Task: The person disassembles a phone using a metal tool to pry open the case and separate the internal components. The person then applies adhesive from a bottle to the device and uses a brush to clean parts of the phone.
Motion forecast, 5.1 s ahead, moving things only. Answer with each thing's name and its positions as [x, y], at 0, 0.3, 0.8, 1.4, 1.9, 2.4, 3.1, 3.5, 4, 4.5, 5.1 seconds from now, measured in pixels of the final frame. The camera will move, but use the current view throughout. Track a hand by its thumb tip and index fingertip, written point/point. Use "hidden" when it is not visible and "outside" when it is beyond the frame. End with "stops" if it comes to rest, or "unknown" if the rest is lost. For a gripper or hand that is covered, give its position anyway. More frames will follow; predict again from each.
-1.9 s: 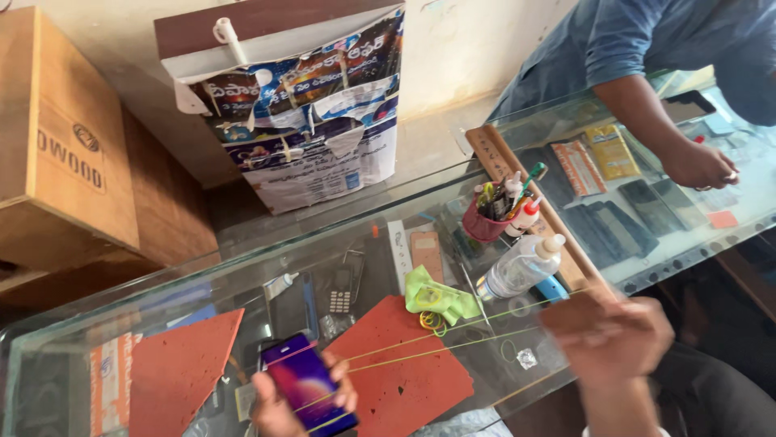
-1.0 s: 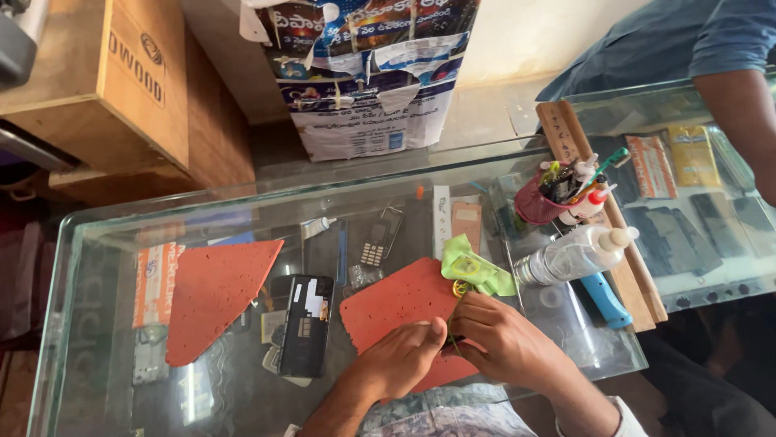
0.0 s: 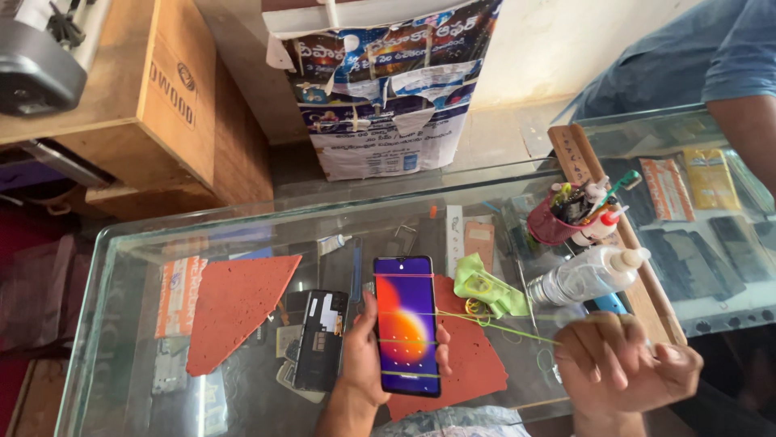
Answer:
smartphone with back cover removed: [406, 325] [429, 339] [470, 369] [442, 341] [440, 345] [440, 341] [430, 312] [425, 330] [428, 343] [435, 368] [420, 326]
green rubber band: [479, 322] [480, 317] [465, 370] [449, 322] [445, 320] [444, 322] [422, 301] [415, 324] [420, 340] [434, 366] [417, 320]
left hand: [363, 291]/[432, 311] [388, 313]/[430, 318] [484, 382]/[472, 382] [438, 314]/[457, 340] [408, 305]/[469, 336] [411, 307]/[471, 335] [360, 319]/[429, 294] [326, 307]/[387, 272] [363, 312]/[384, 301] [360, 356]/[374, 374] [407, 337]/[399, 278]
right hand: [681, 365]/[640, 377] [531, 305]/[551, 265] [467, 414]/[452, 350] [482, 339]/[477, 322] [483, 335]/[483, 323] [480, 338]/[482, 325] [439, 368]/[465, 302] [435, 375]/[465, 304] [429, 367]/[467, 318] [436, 378]/[477, 371] [441, 365]/[468, 339]

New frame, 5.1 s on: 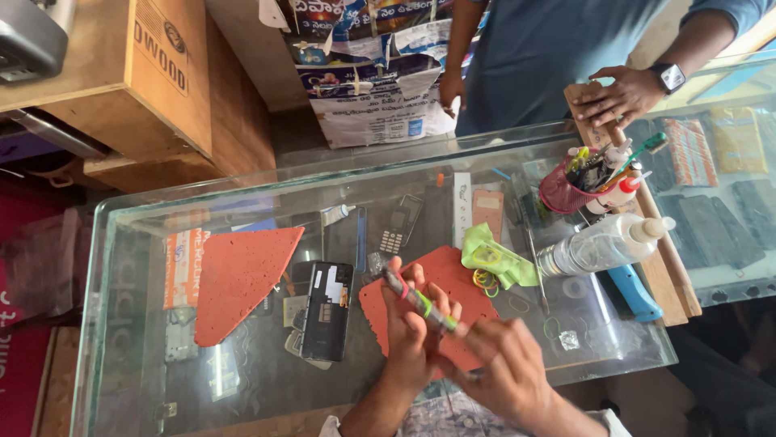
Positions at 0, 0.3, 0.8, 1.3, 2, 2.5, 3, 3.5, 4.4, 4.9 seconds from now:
smartphone with back cover removed: [424, 308] [429, 349] [453, 366] [458, 367] [457, 368] [441, 351] [392, 336] [424, 343] [432, 353] [423, 340]
green rubber band: [421, 302] [425, 327] [452, 346] [459, 354] [458, 355] [440, 330] [387, 313] [424, 323] [431, 331] [422, 315]
left hand: [411, 321]/[401, 258] [371, 306]/[446, 263] [390, 307]/[486, 271] [398, 321]/[494, 278] [396, 320]/[498, 281] [385, 308]/[481, 269] [340, 287]/[401, 259] [385, 300]/[426, 261] [402, 301]/[441, 270] [391, 290]/[439, 285]
right hand: [446, 347]/[474, 321] [504, 426]/[495, 368] [576, 387]/[552, 342] [570, 372]/[547, 340] [553, 350]/[538, 336] [541, 340]/[533, 340] [528, 287]/[532, 284] [450, 367]/[430, 329] [471, 340]/[467, 311] [535, 306]/[531, 302]

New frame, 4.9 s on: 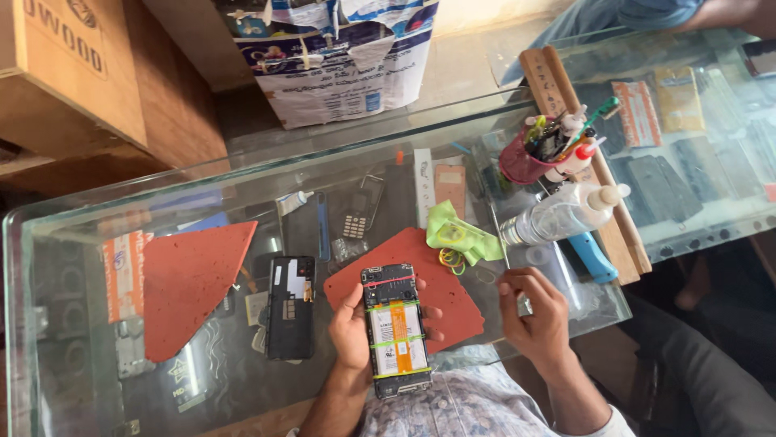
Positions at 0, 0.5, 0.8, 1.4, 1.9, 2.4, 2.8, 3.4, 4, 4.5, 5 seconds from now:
smartphone with back cover removed: [395, 330] [398, 315] [399, 318] [408, 329] [427, 332] stops
green rubber band: [393, 305] [395, 294] [397, 296] [406, 305] [426, 311] stops
small white bottle with red cap: [572, 160] [572, 160] [572, 160] [666, 165] [517, 324] [478, 336] [475, 336] [474, 337] [485, 331] [490, 326] [480, 332]
left hand: [358, 282]/[408, 272] [356, 273]/[409, 262] [356, 273]/[413, 265] [365, 280]/[430, 274] [388, 285]/[454, 282] [384, 288]/[445, 278] [386, 288]/[442, 275] [387, 288]/[442, 275] [388, 289]/[446, 278] stops
right hand: [504, 284]/[500, 280] [564, 276]/[554, 285] [645, 188]/[631, 202] [692, 157]/[675, 152] [512, 336]/[530, 292] [478, 344]/[493, 306] [470, 346]/[487, 307] [468, 351]/[484, 305] [486, 341]/[497, 301] [499, 345]/[520, 300] [486, 346]/[515, 304]

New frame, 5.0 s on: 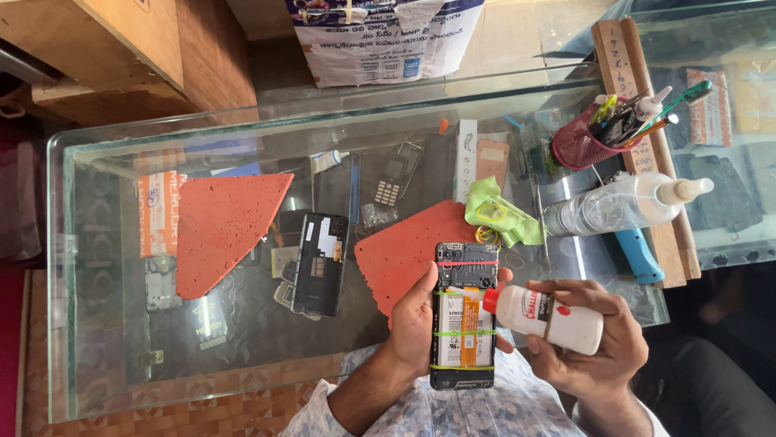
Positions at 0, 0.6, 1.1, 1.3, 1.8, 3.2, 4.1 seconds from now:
small white bottle with red cap: [546, 318] [548, 304] [555, 310] [552, 315] [536, 313] [531, 320] [525, 321]
right hand: [529, 333]/[564, 294] [540, 316]/[567, 284] [545, 323]/[574, 294] [543, 328]/[578, 292] [524, 325]/[559, 291] [518, 327]/[556, 294] [515, 325]/[548, 295]

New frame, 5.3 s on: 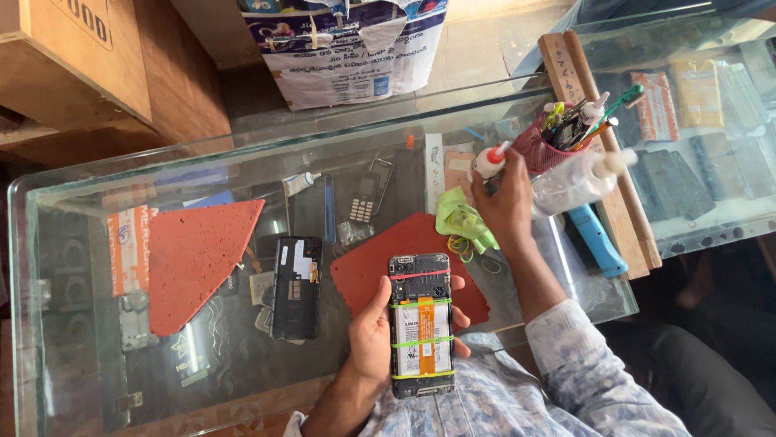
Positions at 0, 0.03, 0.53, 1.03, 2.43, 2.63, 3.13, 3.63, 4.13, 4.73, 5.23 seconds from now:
smartphone with back cover removed: [421, 325] [421, 325] [422, 324] [423, 325] [436, 334] [439, 335] [436, 327] [430, 325] [429, 329] [424, 332] [433, 333]
green rubber band: [421, 303] [421, 303] [422, 301] [423, 302] [437, 314] [439, 315] [436, 308] [431, 306] [431, 309] [427, 313] [434, 317]
green toothbrush: [612, 109] [612, 109] [612, 109] hidden [498, 317] [492, 313] [491, 305] [497, 307] [498, 309] [566, 282] [495, 316]
left hand: [379, 274]/[446, 272] [379, 274]/[446, 272] [379, 272]/[444, 266] [383, 275]/[449, 273] [404, 281]/[465, 287] [405, 282]/[462, 289] [406, 277]/[460, 283] [400, 276]/[460, 288] [398, 273]/[461, 286] [394, 279]/[460, 288] [401, 289]/[451, 277]
right hand: [477, 173]/[507, 144] [476, 175]/[507, 144] [671, 120]/[688, 88] unknown

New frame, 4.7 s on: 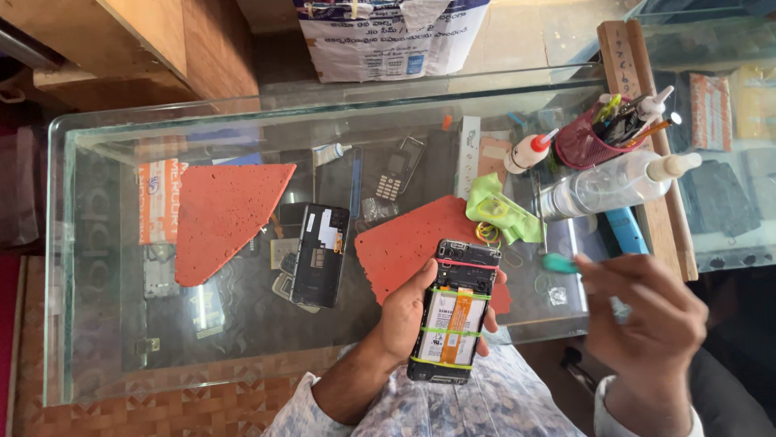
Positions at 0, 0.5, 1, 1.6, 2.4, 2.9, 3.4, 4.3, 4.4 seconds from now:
smartphone with back cover removed: [453, 312] [463, 314] [457, 313] [455, 315] [482, 338] [468, 335] [547, 356] [579, 373] hidden
green rubber band: [458, 294] [466, 299] [461, 300] [459, 296] [486, 322] [471, 318] [547, 347] [576, 386] hidden
green toothbrush: [612, 277] [530, 304] [533, 311] [580, 309] [601, 295] [568, 282] [471, 269] [496, 285] [503, 284]
left hand: [428, 256]/[494, 273] [436, 266]/[486, 261] [437, 269]/[477, 257] [426, 265]/[475, 256] [448, 295]/[501, 271] [427, 294]/[492, 274] [492, 301]/[539, 237] [511, 332]/[563, 272] [488, 310]/[541, 252]
right hand: [592, 276]/[580, 257] [510, 308]/[492, 291] [493, 313]/[488, 293] [533, 302]/[529, 286] [578, 280]/[577, 264] [548, 273]/[545, 259] [526, 336]/[527, 318] [509, 294]/[505, 275] [511, 292]/[505, 273]

